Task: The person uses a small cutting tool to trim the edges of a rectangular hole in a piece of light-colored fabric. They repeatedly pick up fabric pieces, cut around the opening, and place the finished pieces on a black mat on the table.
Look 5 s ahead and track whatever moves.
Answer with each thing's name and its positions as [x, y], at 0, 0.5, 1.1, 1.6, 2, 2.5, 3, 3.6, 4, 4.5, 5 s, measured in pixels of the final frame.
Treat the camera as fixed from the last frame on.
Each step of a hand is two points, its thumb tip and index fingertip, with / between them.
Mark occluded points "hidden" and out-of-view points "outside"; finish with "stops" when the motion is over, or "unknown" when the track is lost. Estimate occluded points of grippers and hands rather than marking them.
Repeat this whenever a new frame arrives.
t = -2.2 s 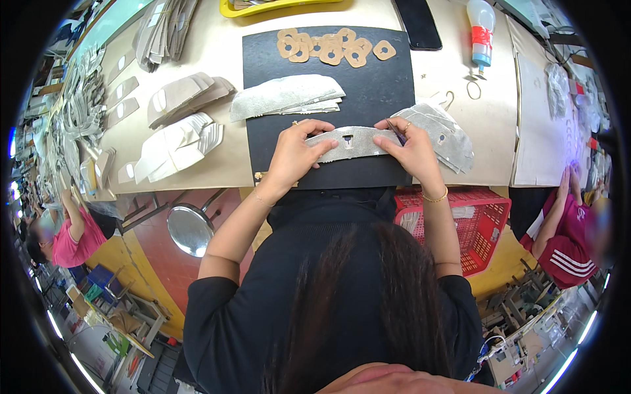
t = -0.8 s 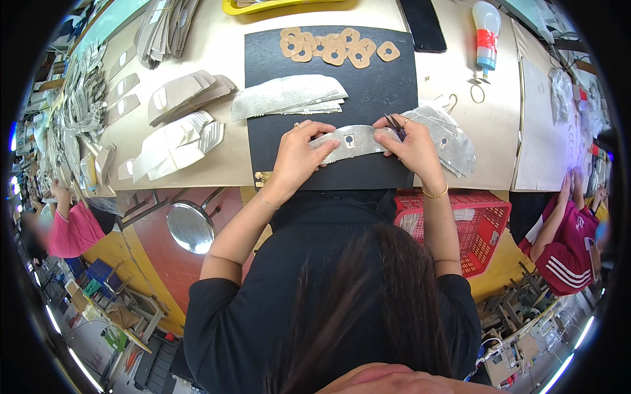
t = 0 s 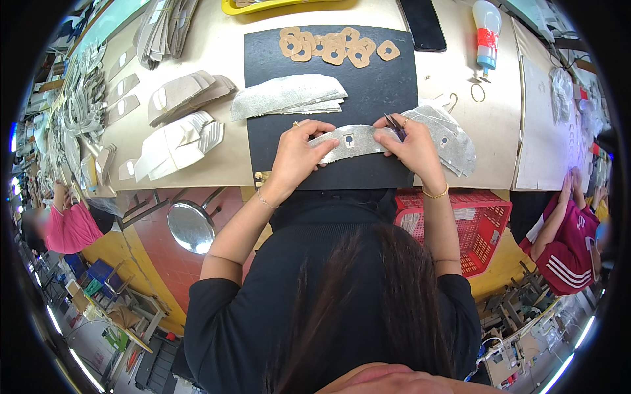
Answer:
small black thread snips: [395, 126] [393, 127] [391, 130] [391, 129] [424, 142] [464, 145] [456, 114] [412, 143] [371, 139] stops
curved light fabric piece with hole: [352, 141] [352, 141] [352, 141] [354, 140] [370, 138] [433, 137] [423, 129] stops
curved light fabric piece with hole: [288, 92] [288, 92] [288, 92] [288, 92] [288, 92] [290, 92] [345, 181] [300, 192] [300, 228] [292, 212] [300, 194]
small brown patch with keyhole: [349, 141] [349, 141] [349, 141] [349, 141] [370, 138] [433, 136] hidden hidden hidden hidden hidden
left hand: [337, 143]/[333, 130] [337, 142]/[333, 129] [333, 146]/[332, 129] [344, 167]/[356, 149] [306, 108]/[305, 87] [279, 102]/[274, 99] [316, 143]/[324, 128] [332, 139]/[332, 122] [333, 140]/[338, 137] [334, 143]/[339, 142] [333, 145]/[331, 154]
right hand: [377, 136]/[377, 128] [377, 136]/[377, 128] [378, 135]/[377, 126] [378, 135]/[378, 125] [405, 138]/[407, 130] [447, 133]/[453, 124] [418, 113]/[421, 98] [382, 155]/[400, 113] [356, 153]/[371, 128] [362, 149]/[377, 132] [365, 148]/[379, 134]

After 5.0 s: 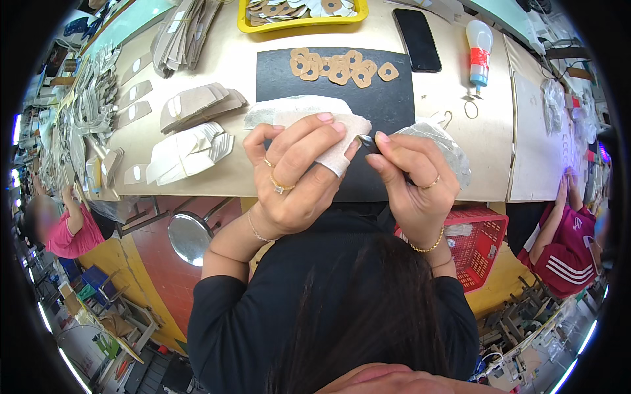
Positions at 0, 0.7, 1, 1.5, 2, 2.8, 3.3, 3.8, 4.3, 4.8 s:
small black thread snips: [373, 145] [377, 149] [374, 155] [373, 182] [373, 184] [376, 189] [371, 188] [373, 189] [371, 189] [385, 185]
curved light fabric piece with hole: [345, 140] [342, 144] [346, 148] [347, 171] [346, 173] [345, 178] [342, 185] [343, 184] [345, 183] [353, 192]
left hand: [340, 155]/[338, 160] [334, 157]/[343, 154] [333, 164]/[345, 158] [341, 193]/[346, 189] [342, 194]/[347, 193] [348, 197]/[350, 194] [350, 201]/[353, 197] [345, 197]/[349, 197] [341, 198]/[336, 202] [351, 206]/[350, 198]
right hand: [368, 157]/[381, 143] [371, 160]/[381, 145] [371, 168]/[379, 152] [374, 193]/[380, 169] [374, 196]/[380, 173] [376, 199]/[380, 175] [374, 200]/[378, 176] [375, 200]/[378, 175] [376, 198]/[379, 175] [383, 196]/[391, 172]

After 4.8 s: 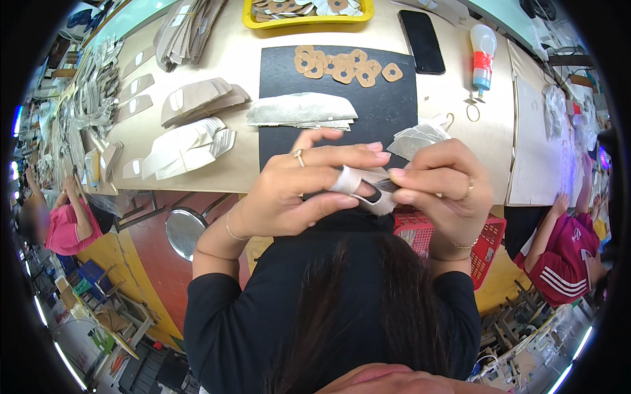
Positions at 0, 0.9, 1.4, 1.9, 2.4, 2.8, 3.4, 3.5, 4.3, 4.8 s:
small black thread snips: [388, 184] [373, 195] [373, 199] [379, 196] [385, 201] [385, 201] [386, 201] [387, 205] [386, 207] [384, 211]
curved light fabric piece with hole: [365, 189] [359, 212] [363, 216] [358, 217] [358, 224] [357, 225] [354, 224] [355, 223] [356, 229] [354, 231]
left hand: [354, 205]/[353, 197] [338, 204]/[357, 212] [343, 207]/[361, 218] [340, 206]/[357, 214] [339, 212]/[364, 214] [339, 216]/[372, 212] [353, 196]/[375, 210] [354, 191]/[374, 211] [362, 197]/[358, 219] [364, 199]/[355, 219]
right hand: [386, 195]/[395, 171] [374, 218]/[377, 183] [374, 225]/[380, 191] [379, 211]/[386, 186] [383, 217]/[391, 192] [382, 220]/[393, 193] [385, 221]/[394, 196] [385, 223]/[394, 196] [390, 226]/[394, 199] [393, 226]/[394, 201]

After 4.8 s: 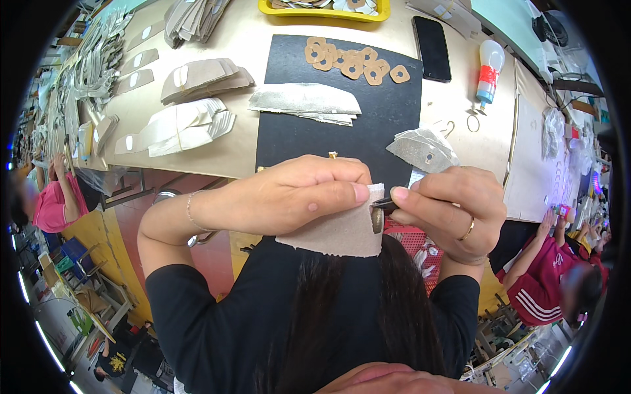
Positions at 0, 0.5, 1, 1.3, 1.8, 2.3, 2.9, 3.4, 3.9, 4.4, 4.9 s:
small black thread snips: [386, 205] [384, 204] [405, 201] [403, 162] [395, 163] [396, 161] [399, 155] [394, 155] [397, 153] [394, 152] [397, 172]
curved light fabric piece with hole: [355, 223] [354, 223] [358, 213] [371, 152] [370, 155] [373, 153] [376, 153] [374, 153] [376, 155] [372, 171] [368, 187]
left hand: [368, 191]/[355, 212] [366, 193]/[350, 211] [367, 185]/[358, 195] [361, 140]/[369, 140] [361, 138]/[369, 145] [366, 142]/[373, 145] [367, 144]/[370, 144] stops
right hand: [393, 221]/[399, 196] [394, 221]/[398, 196] [408, 208]/[417, 185] [393, 174]/[409, 147] [391, 175]/[402, 155] [389, 170]/[404, 149] [392, 166]/[405, 146] [393, 163]/[404, 146] [393, 161]/[404, 144] [393, 160]/[403, 143] [396, 182]/[409, 160]

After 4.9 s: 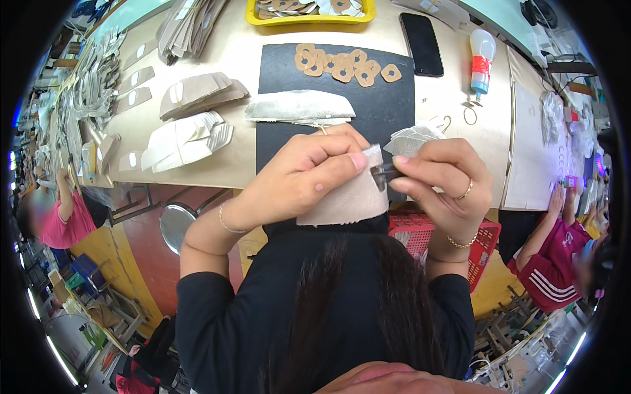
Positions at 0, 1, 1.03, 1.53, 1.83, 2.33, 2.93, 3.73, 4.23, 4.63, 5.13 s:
small black thread snips: [388, 172] [386, 179] [386, 178] [380, 174] [434, 97] [416, 76] [382, 141] [391, 159] [390, 153] stops
curved light fabric piece with hole: [361, 189] [357, 168] [357, 168] [356, 165] [362, 153] [357, 146] [349, 210] [347, 171] [347, 153] stops
small brown patch with keyhole: [391, 73] [391, 73] [391, 73] [391, 73] [391, 73] [391, 74] [347, 149] stops
left hand: [364, 160]/[362, 172] [339, 155]/[342, 166] [340, 156]/[343, 168] [344, 148]/[350, 160] [344, 153]/[340, 150] [339, 154]/[343, 116] [333, 207]/[347, 196] [332, 171]/[341, 138] [333, 150]/[334, 137] stops
right hand: [389, 182]/[399, 159] [383, 187]/[392, 167] [383, 188]/[393, 169] [379, 183]/[387, 163] [395, 87]/[414, 72] [395, 70]/[400, 69] [357, 151]/[363, 138] [371, 166]/[373, 159] [372, 158]/[377, 149] stops

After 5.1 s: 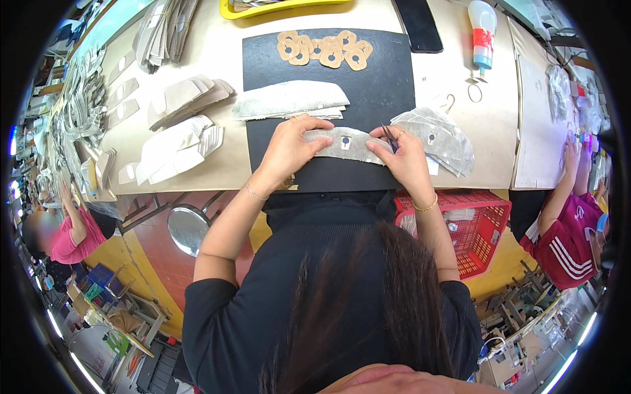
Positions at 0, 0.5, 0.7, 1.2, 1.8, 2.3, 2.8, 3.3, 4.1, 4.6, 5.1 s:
small black thread snips: [390, 139] [391, 138] [389, 137] [387, 137] [386, 137] [393, 143] [483, 159] [429, 138] [412, 217] [401, 166] [381, 169]
curved light fabric piece with hole: [346, 143] [346, 143] [346, 143] [346, 142] [352, 143] [349, 143] [426, 136] [409, 129] stops
curved light fabric piece with hole: [290, 98] [290, 98] [290, 98] [290, 98] [290, 98] [290, 98] [296, 95] [298, 96] [356, 150] [349, 172] [348, 171]
small brown patch with keyhole: [345, 142] [345, 142] [345, 142] [345, 142] [346, 142] [347, 142] [427, 137] hidden hidden hidden hidden
left hand: [330, 141]/[329, 126] [328, 142]/[328, 129] [329, 142]/[328, 127] [330, 141]/[328, 125] [332, 159]/[342, 147] [328, 159]/[339, 145] [283, 103]/[280, 89] [287, 102]/[285, 95] [347, 143]/[357, 123] [344, 173]/[351, 161] [347, 180]/[353, 169]
right hand: [370, 144]/[376, 135] [372, 145]/[376, 136] [370, 144]/[375, 133] [370, 144]/[374, 134] [370, 143]/[375, 133] [373, 146]/[377, 136] [465, 141]/[471, 136] [411, 132]/[415, 124] [360, 197]/[358, 182] [375, 188]/[399, 144] [376, 181]/[393, 160]

